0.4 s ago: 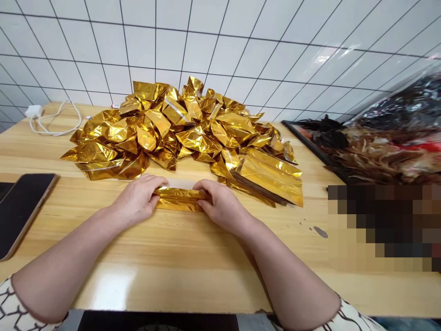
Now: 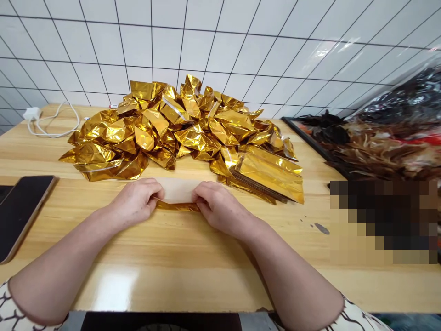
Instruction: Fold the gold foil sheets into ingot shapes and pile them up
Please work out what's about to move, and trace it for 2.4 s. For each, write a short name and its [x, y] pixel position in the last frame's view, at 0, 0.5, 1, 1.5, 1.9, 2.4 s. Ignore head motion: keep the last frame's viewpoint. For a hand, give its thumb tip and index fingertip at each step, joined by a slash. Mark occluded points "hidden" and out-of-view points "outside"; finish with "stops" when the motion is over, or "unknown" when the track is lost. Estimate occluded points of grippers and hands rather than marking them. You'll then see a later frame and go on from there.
left hand: [149, 198]/[159, 202] [163, 214]/[162, 204] [178, 229]/[176, 212] [178, 228]/[178, 210] [179, 233]/[176, 208] [175, 218]/[162, 212]
right hand: [201, 200]/[193, 207] [187, 218]/[193, 209] [182, 202]/[191, 207] [181, 201]/[192, 206] [183, 200]/[193, 205] [189, 199]/[198, 203]

